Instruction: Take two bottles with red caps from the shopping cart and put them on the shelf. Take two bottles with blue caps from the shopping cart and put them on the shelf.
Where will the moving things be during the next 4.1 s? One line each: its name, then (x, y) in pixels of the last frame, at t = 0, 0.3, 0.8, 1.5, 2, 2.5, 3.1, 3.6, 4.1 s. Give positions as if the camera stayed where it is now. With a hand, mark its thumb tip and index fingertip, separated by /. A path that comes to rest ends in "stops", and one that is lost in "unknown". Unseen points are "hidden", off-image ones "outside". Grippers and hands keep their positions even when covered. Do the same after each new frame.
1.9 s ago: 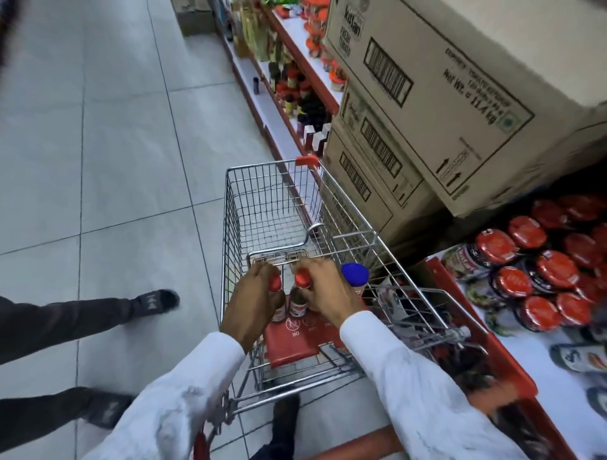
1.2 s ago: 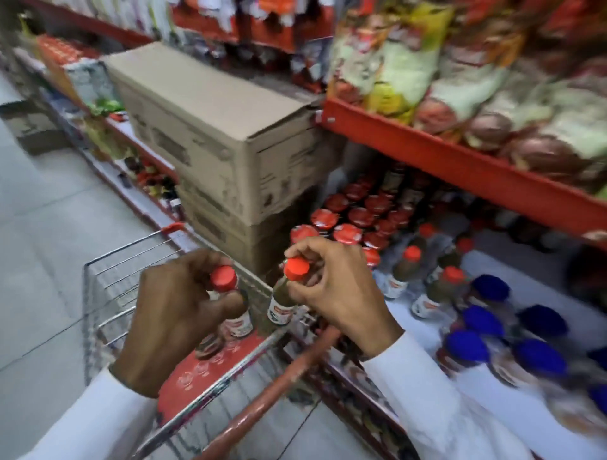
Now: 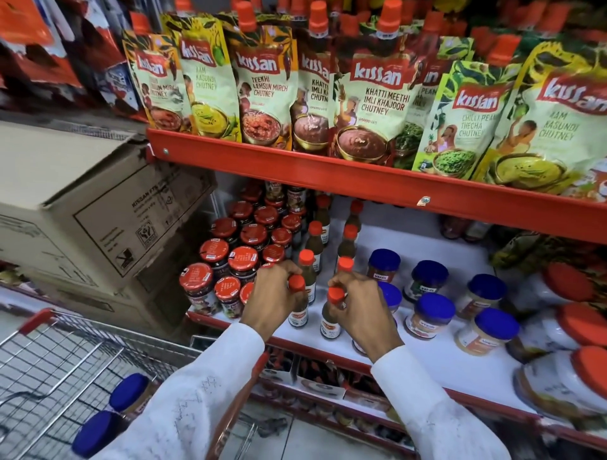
small jar with blue cap: (101, 433) (101, 433) (101, 433) (99, 442) (98, 449) (155, 417) (459, 372) (454, 351) (457, 355)
small jar with blue cap: (135, 396) (135, 396) (135, 396) (127, 402) (123, 393) (239, 352) (501, 367) (477, 359) (477, 361)
left hand: (299, 296)/(302, 276) (287, 304)/(283, 274) (96, 441)/(58, 387) (101, 452)/(96, 413) (102, 451)/(88, 432) (174, 453)/(160, 384) (478, 394)/(463, 352) (450, 362)/(462, 331) (440, 356)/(463, 324)
right hand: (338, 305)/(330, 289) (321, 305)/(318, 270) (171, 377)/(156, 332) (123, 412)/(111, 384) (109, 419)/(106, 375) (214, 390)/(222, 338) (519, 388)/(515, 354) (506, 381)/(491, 337) (516, 369)/(494, 342)

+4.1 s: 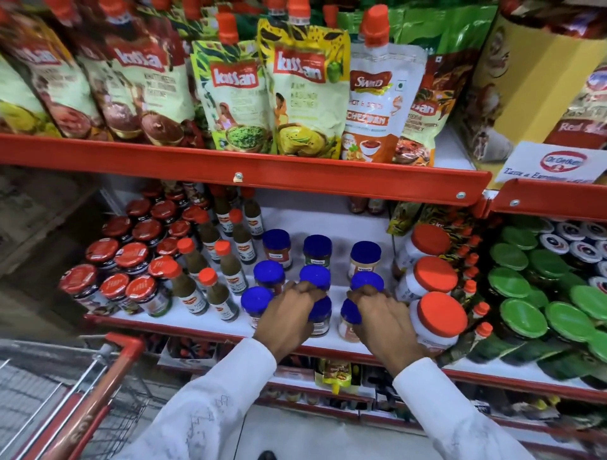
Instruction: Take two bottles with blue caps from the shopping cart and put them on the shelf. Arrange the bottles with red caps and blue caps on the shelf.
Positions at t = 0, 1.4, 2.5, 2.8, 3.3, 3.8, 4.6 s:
small jar with blue cap: (320, 317) (286, 314) (286, 314) (286, 314) (301, 315) (315, 316) (313, 315)
left hand: (304, 320)/(325, 288) (167, 282)/(171, 270) (168, 284)/(171, 270) (170, 286)/(175, 267) (208, 282)/(210, 264) (319, 320)/(318, 292) (308, 323)/(314, 293)
right hand: (367, 321)/(352, 300) (203, 282)/(202, 275) (199, 286)/(203, 270) (200, 290)/(206, 266) (264, 312)/(270, 290) (356, 329)/(356, 305) (333, 316)/(326, 298)

